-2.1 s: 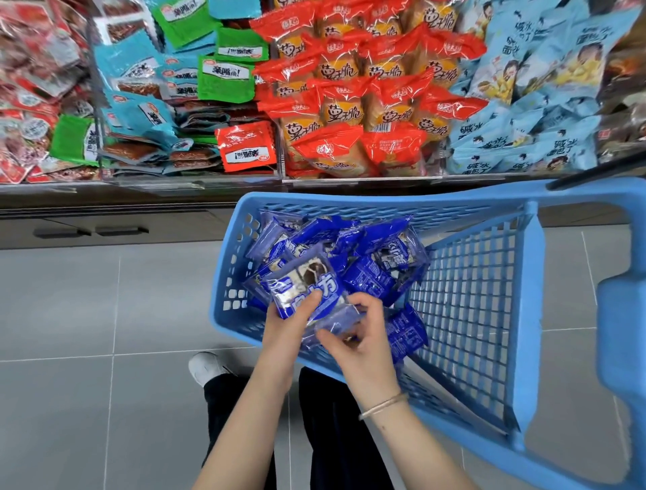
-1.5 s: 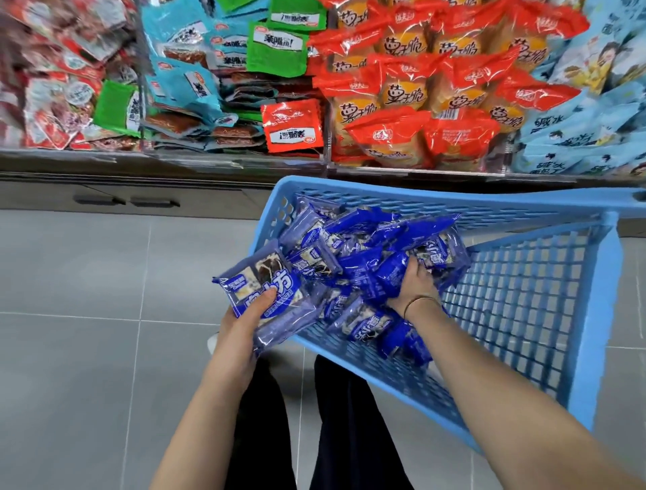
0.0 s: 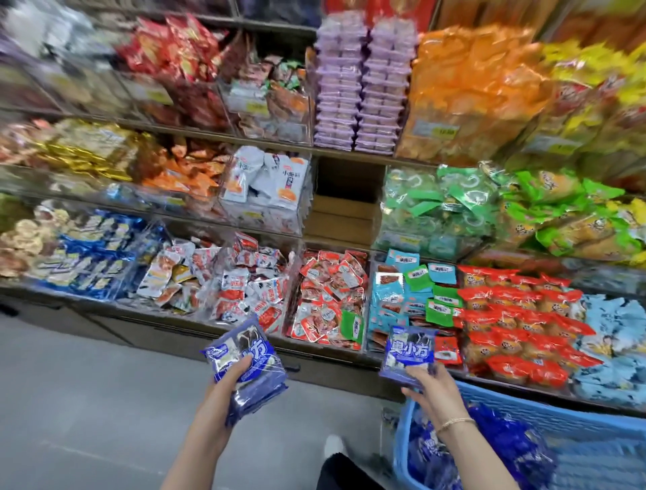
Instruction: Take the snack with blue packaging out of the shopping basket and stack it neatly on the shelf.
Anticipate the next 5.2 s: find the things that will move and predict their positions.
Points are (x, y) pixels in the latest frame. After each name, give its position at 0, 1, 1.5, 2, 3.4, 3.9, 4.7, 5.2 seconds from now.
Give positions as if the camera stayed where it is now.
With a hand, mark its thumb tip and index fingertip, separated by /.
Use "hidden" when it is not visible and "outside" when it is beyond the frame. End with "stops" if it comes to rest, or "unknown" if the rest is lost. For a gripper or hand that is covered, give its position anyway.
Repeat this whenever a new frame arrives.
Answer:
blue snack packet: (409, 354) (324, 226) (325, 214) (328, 199) stops
blue snack packet: hidden hidden hidden hidden (350, 221) (352, 215) (356, 203) (356, 203)
stack of blue snack packets: (245, 366) (225, 235) (238, 211) (228, 212) (247, 222) (251, 221) (263, 219) (260, 225)
left hand: (253, 365)/(254, 354) (231, 228)/(235, 240) (241, 201)/(238, 217) (232, 209)/(229, 216) (253, 219)/(246, 220) (258, 217)/(253, 222) (246, 221)/(256, 220) (250, 218)/(256, 221)
right hand: (404, 367)/(415, 360) (325, 238)/(330, 238) (322, 241)/(326, 225) (321, 221)/(327, 204) (350, 229)/(357, 232) (334, 240)/(346, 225) (303, 209)/(302, 208) (302, 221)/(300, 222)

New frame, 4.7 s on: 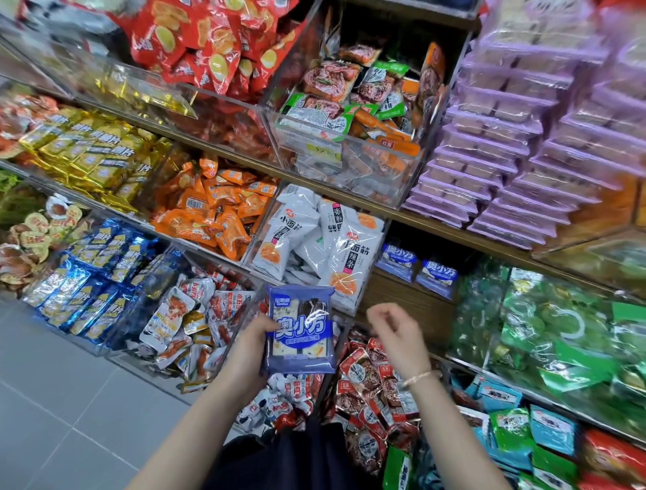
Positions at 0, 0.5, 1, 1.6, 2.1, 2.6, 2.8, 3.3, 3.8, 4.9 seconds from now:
blue snack packet: hidden (344, 327) (390, 305) (381, 300) stops
stack of blue snack packets: (301, 328) (296, 325) (285, 325) (323, 328) (412, 338) (423, 326) (423, 323) stops
left hand: (276, 327)/(291, 324) (283, 316)/(292, 310) (263, 320)/(277, 315) (304, 324)/(314, 315) (323, 318)/(318, 291) (314, 326)/(320, 287) (312, 325)/(319, 287) (331, 335)/(316, 286) outside outside
right hand: (365, 314)/(363, 313) (360, 342)/(357, 346) (398, 322)/(399, 318) (379, 324)/(372, 321) (426, 352)/(428, 350) (410, 370)/(432, 357) (396, 358)/(411, 331) (401, 353)/(407, 331) outside outside

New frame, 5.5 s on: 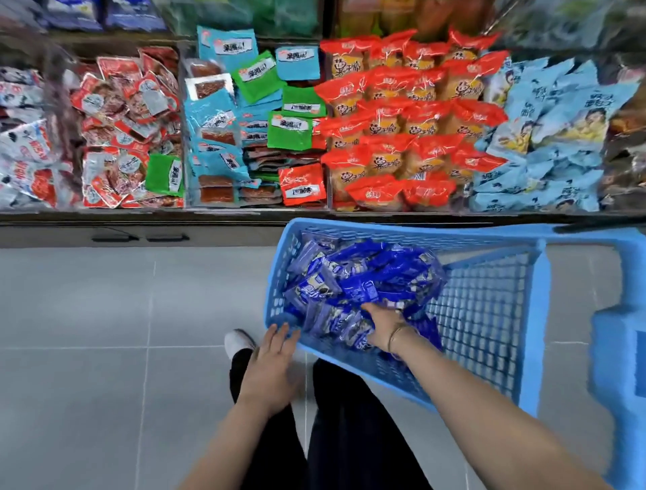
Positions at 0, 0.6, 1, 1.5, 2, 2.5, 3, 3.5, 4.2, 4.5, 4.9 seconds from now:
stack of blue snack packets: hidden hidden (349, 327) (357, 321) (346, 328) (346, 312) (365, 305) (370, 349) (356, 327) (352, 314) (362, 309)
left hand: (300, 365)/(295, 322) (293, 357)/(294, 322) (291, 355)/(292, 322) (302, 337)/(292, 311) (312, 296)/(320, 300) (302, 283)/(314, 288) (373, 299)/(341, 285) (370, 344)/(349, 298) (353, 319)/(341, 303) (324, 289)/(337, 291) (349, 300)/(344, 287)
right hand: (370, 335)/(362, 303) (368, 341)/(348, 300) (368, 342)/(348, 310) (357, 335)/(367, 297) (358, 323)/(357, 298) (371, 299)/(358, 299) (385, 292)/(373, 291) (373, 332)/(373, 280) (356, 331)/(369, 301) (370, 323)/(363, 316) (372, 324)/(360, 314)

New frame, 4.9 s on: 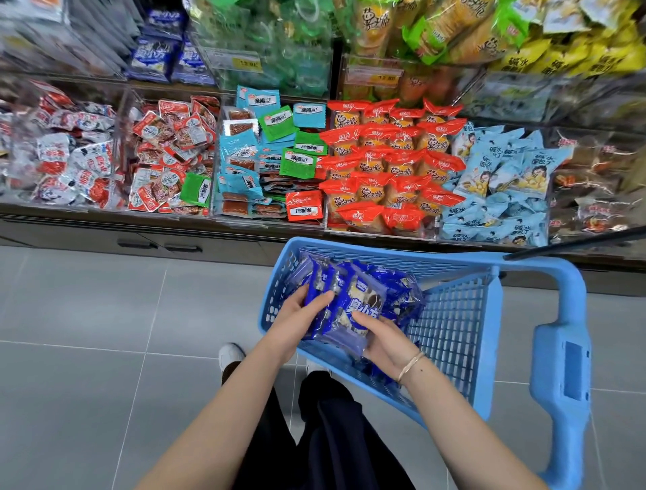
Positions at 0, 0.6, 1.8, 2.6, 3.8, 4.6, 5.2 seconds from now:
blue snack packet: hidden hidden (368, 344) (100, 286) (141, 68) (152, 10) (140, 1)
stack of blue snack packets: (341, 304) (342, 315) (256, 327) (90, 283) (14, 89) (16, 74) (37, 78)
left hand: (331, 294)/(329, 287) (339, 299)/(324, 298) (261, 322)/(248, 320) (91, 276)/(123, 273) outside/(30, 97) outside/(29, 85) outside/(53, 92)
right hand: (348, 315)/(340, 310) (336, 315)/(338, 310) (369, 353)/(373, 343) (121, 279)/(118, 273) (162, 84)/(156, 83) (177, 31)/(167, 18) (58, 67)/(76, 78)

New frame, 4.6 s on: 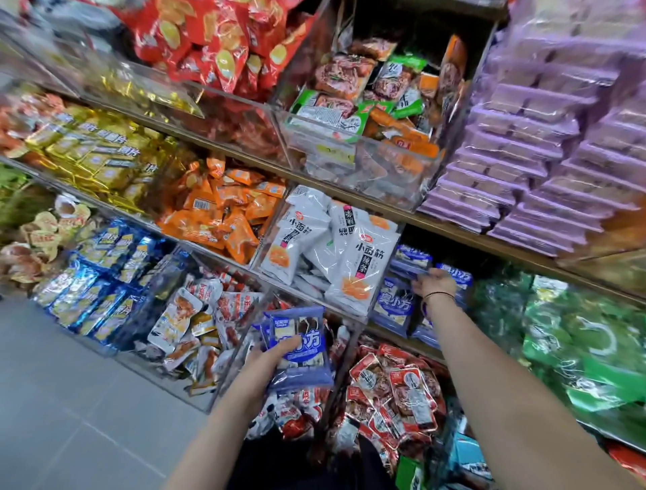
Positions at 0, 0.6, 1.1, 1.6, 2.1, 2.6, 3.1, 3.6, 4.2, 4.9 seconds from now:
blue snack packet: hidden hidden (375, 379) (450, 300) (452, 279) (459, 282) stops
blue snack packet: hidden hidden hidden hidden hidden (342, 367) (395, 365) (419, 261) (414, 259) (412, 259)
stack of blue snack packets: (298, 347) (321, 367) (328, 372) (315, 364) (313, 356) (323, 369) (326, 367) (312, 361) (312, 354) (422, 356)
left hand: (305, 341)/(291, 334) (331, 359)/(308, 345) (339, 368)/(338, 368) (309, 360)/(314, 363) (308, 353)/(311, 355) (334, 364)/(327, 363) (326, 367)/(319, 357) (310, 363)/(308, 353) (311, 359)/(309, 348) (332, 298)/(324, 324)
right hand: (424, 280)/(426, 276) (351, 370)/(354, 371) (381, 387)/(387, 403) (450, 310)/(452, 319) (452, 288)/(456, 287) (357, 382)/(357, 386) (408, 385)/(403, 381) (429, 270)/(431, 268) (423, 285)/(439, 262) (434, 371)/(435, 363)

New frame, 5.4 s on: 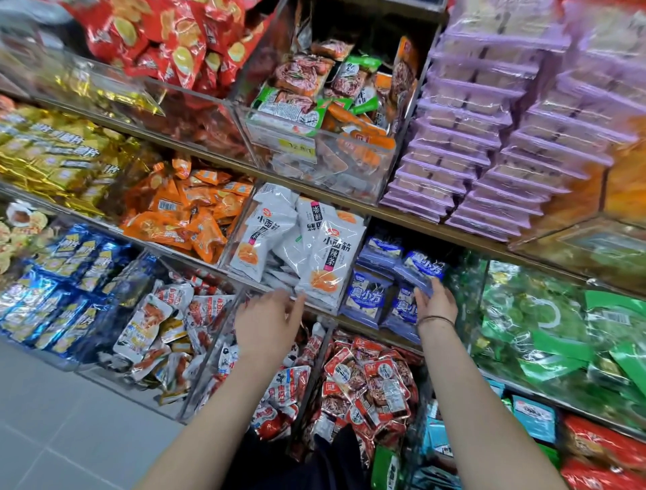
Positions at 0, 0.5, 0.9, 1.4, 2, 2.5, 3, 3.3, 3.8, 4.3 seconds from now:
left hand: (301, 293)/(285, 314) (308, 310)/(291, 279) (307, 310)/(292, 277) (307, 313)/(292, 278) (304, 322)/(290, 283) (244, 485)/(246, 481) outside outside outside outside
right hand: (431, 279)/(438, 284) (397, 304)/(410, 275) (407, 285)/(420, 257) (390, 323)/(391, 305) (366, 318)/(369, 293) outside/(391, 475) outside outside outside outside

